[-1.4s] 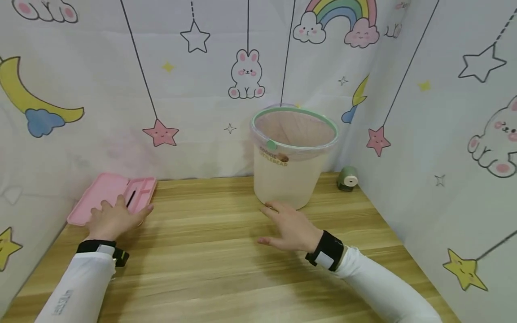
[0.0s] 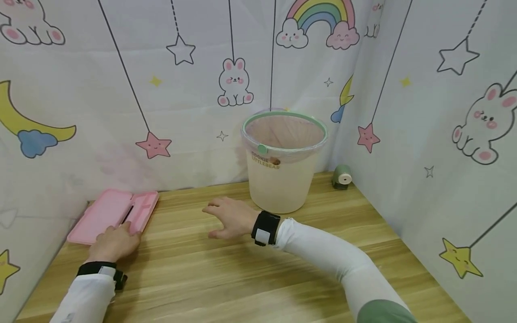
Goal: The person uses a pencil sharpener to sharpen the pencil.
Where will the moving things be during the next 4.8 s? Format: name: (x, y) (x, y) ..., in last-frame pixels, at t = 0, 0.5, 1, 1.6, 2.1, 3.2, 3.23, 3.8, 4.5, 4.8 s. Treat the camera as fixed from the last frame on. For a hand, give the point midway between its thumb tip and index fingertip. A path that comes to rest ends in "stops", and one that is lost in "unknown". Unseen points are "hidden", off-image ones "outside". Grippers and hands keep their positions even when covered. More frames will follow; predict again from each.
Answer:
pink pencil case: (115, 217) (128, 218) (146, 220) (164, 224) (178, 227) (194, 238) (194, 238) (200, 247) stops
black pencil: (126, 216) (139, 219) (155, 220) (175, 225) (184, 232) (198, 248) (198, 248) (204, 259) stops
left hand: (133, 228) (142, 232) (157, 241) (170, 246) (175, 252) (175, 255) (177, 255) (187, 266) (194, 262) (197, 257)
right hand: (203, 221) (192, 224) (186, 228) (188, 223) (196, 226) (210, 240) (210, 241) (217, 250) (217, 258) (216, 256)

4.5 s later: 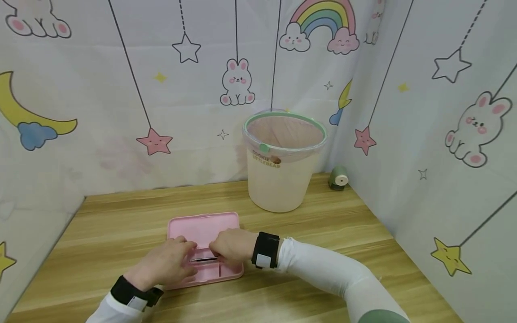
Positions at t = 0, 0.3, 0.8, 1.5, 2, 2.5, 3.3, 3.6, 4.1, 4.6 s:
black pencil: (205, 259) (205, 258) (207, 238) (208, 228) (206, 228) (203, 228) (198, 229) stops
left hand: (194, 258) (197, 253) (202, 242) (200, 235) (199, 235) (196, 235) (191, 235) stops
right hand: (216, 255) (216, 252) (214, 236) (217, 223) (237, 214) (276, 212) (310, 181) (318, 173) (324, 171) (323, 173)

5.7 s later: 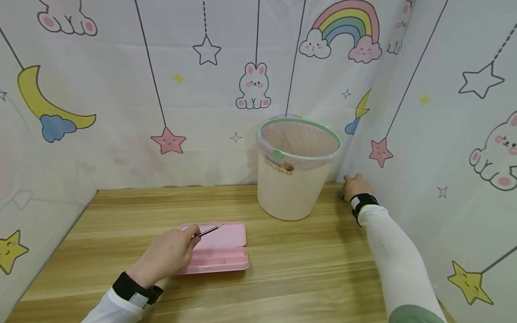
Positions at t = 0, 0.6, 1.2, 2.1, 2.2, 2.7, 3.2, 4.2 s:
black pencil: (204, 233) (202, 233) (204, 232) (205, 233) (205, 233) (206, 233) (212, 233) (222, 235)
green hand-crank pencil sharpener: (347, 189) (345, 191) (341, 192) (329, 201) (326, 204) (308, 215) (292, 229) (276, 239)
left hand: (196, 239) (195, 238) (196, 238) (197, 239) (198, 239) (199, 240) (203, 239) (213, 241)
right hand: (340, 186) (341, 189) (332, 189) (324, 197) (321, 199) (301, 209) (285, 223) (271, 228)

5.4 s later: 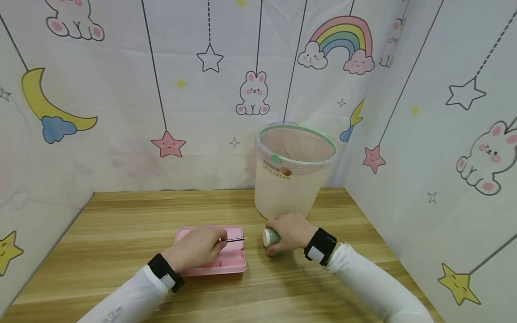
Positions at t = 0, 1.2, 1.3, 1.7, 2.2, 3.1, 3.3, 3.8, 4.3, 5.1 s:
black pencil: (229, 240) (245, 242) (245, 242) (249, 240) (254, 239) (258, 236) stops
left hand: (221, 244) (235, 246) (236, 246) (237, 244) (243, 242) (244, 241) (245, 241) (247, 241) (248, 239) (251, 239)

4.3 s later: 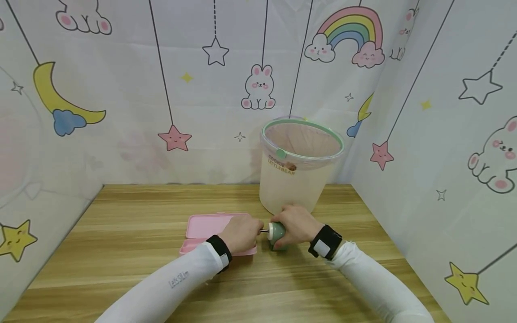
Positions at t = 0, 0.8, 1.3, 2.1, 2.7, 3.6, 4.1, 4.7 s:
left hand: (252, 233) (255, 234) (274, 235) stops
right hand: (270, 236) (268, 236) (290, 230) (291, 235) (288, 244) (294, 246) (292, 239) (289, 225)

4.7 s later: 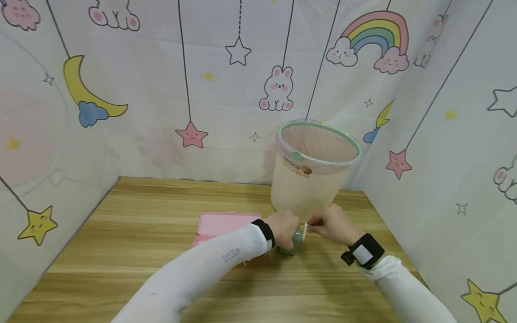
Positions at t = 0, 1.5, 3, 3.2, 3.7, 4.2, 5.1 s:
right hand: (302, 228) (297, 253) (304, 238) (303, 232) (300, 229) (298, 239) (303, 254)

